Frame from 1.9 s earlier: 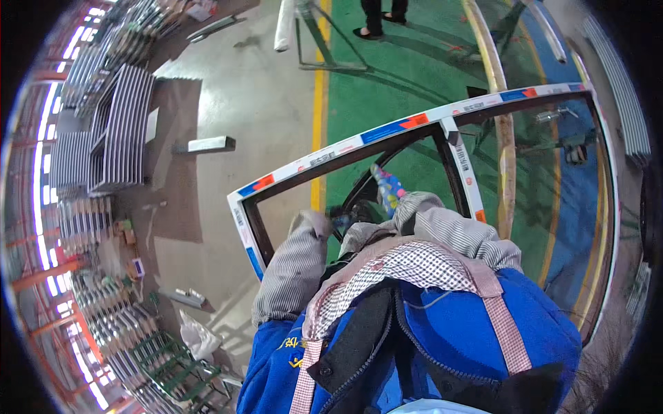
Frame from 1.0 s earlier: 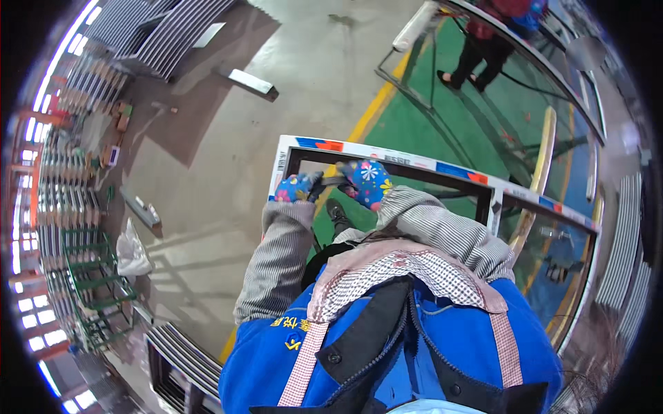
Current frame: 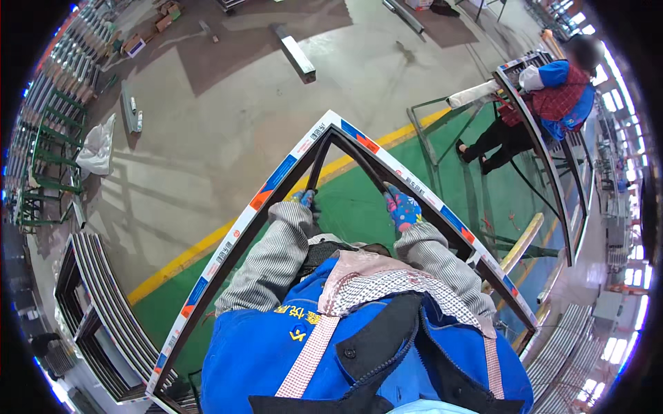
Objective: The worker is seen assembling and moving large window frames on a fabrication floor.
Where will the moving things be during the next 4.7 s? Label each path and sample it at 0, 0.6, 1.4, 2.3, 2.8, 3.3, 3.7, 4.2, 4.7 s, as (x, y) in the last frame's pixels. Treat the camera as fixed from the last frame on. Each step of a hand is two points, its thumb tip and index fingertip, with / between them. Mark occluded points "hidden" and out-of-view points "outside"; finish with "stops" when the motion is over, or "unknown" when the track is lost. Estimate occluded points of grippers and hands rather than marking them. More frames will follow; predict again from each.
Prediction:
left hand: (310, 192)/(309, 193) (311, 178)/(315, 182) (371, 162)/(369, 161) (373, 165)/(371, 169) (323, 174)/(319, 169) (332, 160)/(328, 154) (327, 153)/(327, 156) (332, 155)/(332, 153) (329, 158)/(329, 156)
right hand: (385, 195)/(387, 186) (386, 181)/(390, 172) (396, 179)/(408, 160) (387, 178)/(396, 163) (376, 163)/(384, 150) (369, 160)/(376, 142) (357, 149)/(362, 129) (358, 146)/(367, 134) (354, 143)/(363, 134)

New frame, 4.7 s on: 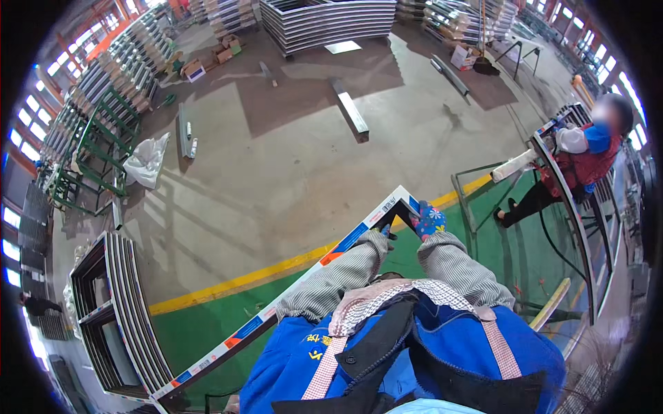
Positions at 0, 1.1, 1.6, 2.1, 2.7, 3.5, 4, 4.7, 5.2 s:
black rubber gasket strip: (399, 208) (389, 207) (388, 207) (396, 208) (398, 211) (403, 209) (392, 213) (340, 269) (319, 268)
left hand: (388, 226)/(386, 223) (375, 226)/(367, 221) (374, 225)/(370, 223) (384, 226)/(378, 226) (378, 242)/(375, 242) (389, 226)/(382, 231) (385, 234)/(381, 238) (317, 288)/(322, 286) (302, 297)/(298, 293)
right hand: (412, 216)/(420, 208) (410, 224)/(415, 214) (412, 226)/(417, 217) (411, 218)/(418, 209) (388, 211)/(398, 201) (405, 207)/(416, 200) (379, 264)/(391, 249) (339, 265)/(337, 266) (339, 255)/(339, 248)

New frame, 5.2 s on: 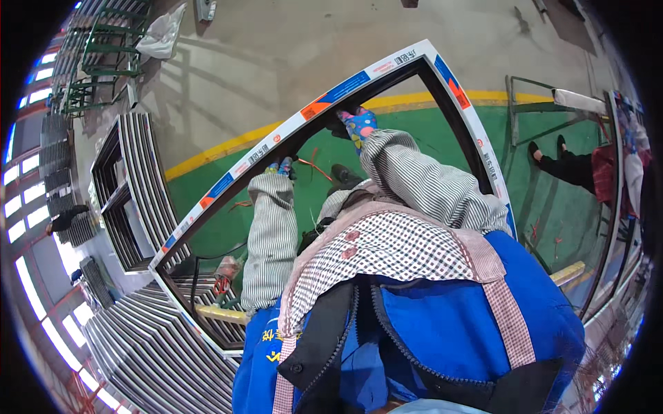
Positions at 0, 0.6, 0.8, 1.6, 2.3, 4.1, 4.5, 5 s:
black rubber gasket strip: (315, 126) (310, 131) (309, 130) (336, 111) (355, 98) (299, 144) stops
left hand: (290, 158)/(289, 153) (285, 158)/(281, 158) (292, 155)/(276, 146) (326, 119)/(318, 91) (345, 97)/(338, 85) (405, 68)/(401, 53) (405, 65)/(401, 54) (396, 66)/(392, 53)
right hand: (341, 113)/(343, 106) (336, 110)/(336, 103) (337, 109)/(337, 104) (342, 102)/(330, 88) (361, 94)/(350, 80) (422, 78)/(435, 65) (414, 65)/(428, 62) (436, 91)/(446, 81)

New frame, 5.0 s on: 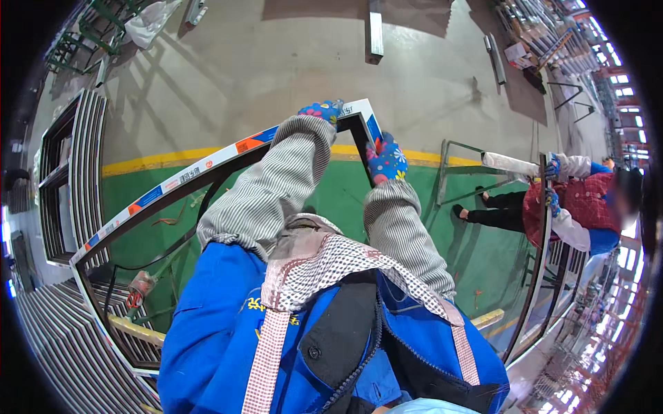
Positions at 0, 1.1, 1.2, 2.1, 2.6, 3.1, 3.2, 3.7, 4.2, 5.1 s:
black rubber gasket strip: (230, 170) (173, 265) (164, 270) (132, 293) (97, 273) (83, 275) (87, 271) (90, 273) (94, 267) (92, 267)
left hand: (339, 117)/(340, 104) (168, 278)/(166, 278) (145, 284)/(143, 281) (137, 302)/(133, 300) (101, 297)/(104, 294) (101, 296)/(101, 292) (109, 295)/(108, 290) (104, 293)/(104, 291) (110, 254)/(114, 248) (113, 248)/(117, 241)
right hand: (369, 146)/(382, 139) (256, 200)/(246, 183) (237, 209)/(225, 193) (140, 250)/(127, 245) (143, 264)/(127, 247) (117, 256)/(108, 250) (117, 261)/(115, 255) (125, 252)/(126, 246) (124, 248)/(131, 244) (110, 253)/(102, 242)

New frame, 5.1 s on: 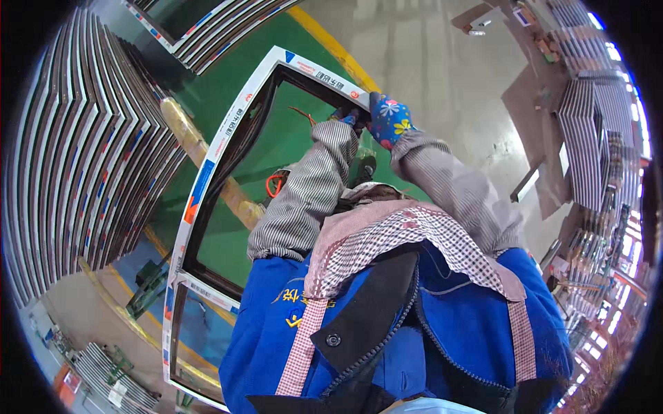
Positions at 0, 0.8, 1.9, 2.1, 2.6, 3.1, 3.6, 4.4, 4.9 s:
black rubber gasket strip: (282, 72) (279, 75) (337, 103) (327, 96) (318, 91) (313, 85) (308, 84) (291, 76) (276, 95)
left hand: (360, 113)/(358, 109) (346, 98)/(357, 90) (328, 85)/(338, 75) (322, 78)/(332, 71) (309, 72)/(320, 64) (302, 68)/(311, 57) (302, 68)/(307, 58) (291, 81)/(273, 69) (267, 127)/(234, 108)
right hand: (370, 120)/(376, 99) (356, 115)/(369, 101) (348, 103)/(354, 92) (337, 97)/(342, 85) (330, 90)/(334, 81) (324, 89)/(331, 76) (313, 82)/(320, 69) (295, 73)/(307, 63) (270, 113)/(276, 114)

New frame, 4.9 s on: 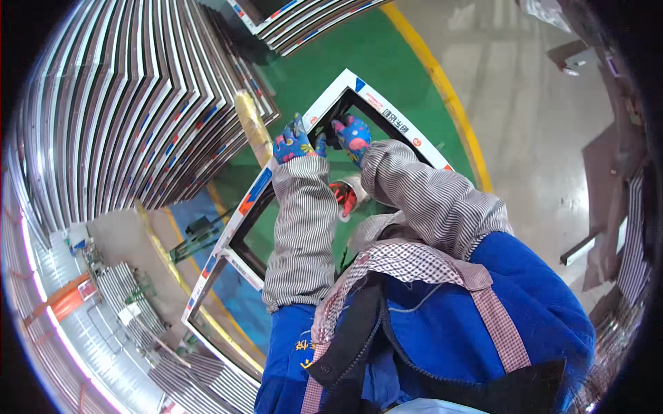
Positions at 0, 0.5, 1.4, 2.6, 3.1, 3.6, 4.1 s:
black rubber gasket strip: (338, 109) (335, 112) (327, 124) (299, 165) (296, 164) (313, 141) (312, 140)
left hand: (322, 139)/(295, 116) (312, 137)/(289, 124) (323, 131)/(308, 107) (340, 92)/(337, 77) (339, 93)/(336, 78) (310, 149)/(288, 128) (307, 146)/(291, 130)
right hand: (331, 124)/(338, 124) (325, 121)/(322, 117) (333, 110)/(316, 94) (402, 123)/(403, 107) (402, 134)/(405, 111) (324, 133)/(295, 114) (322, 132)/(303, 118)

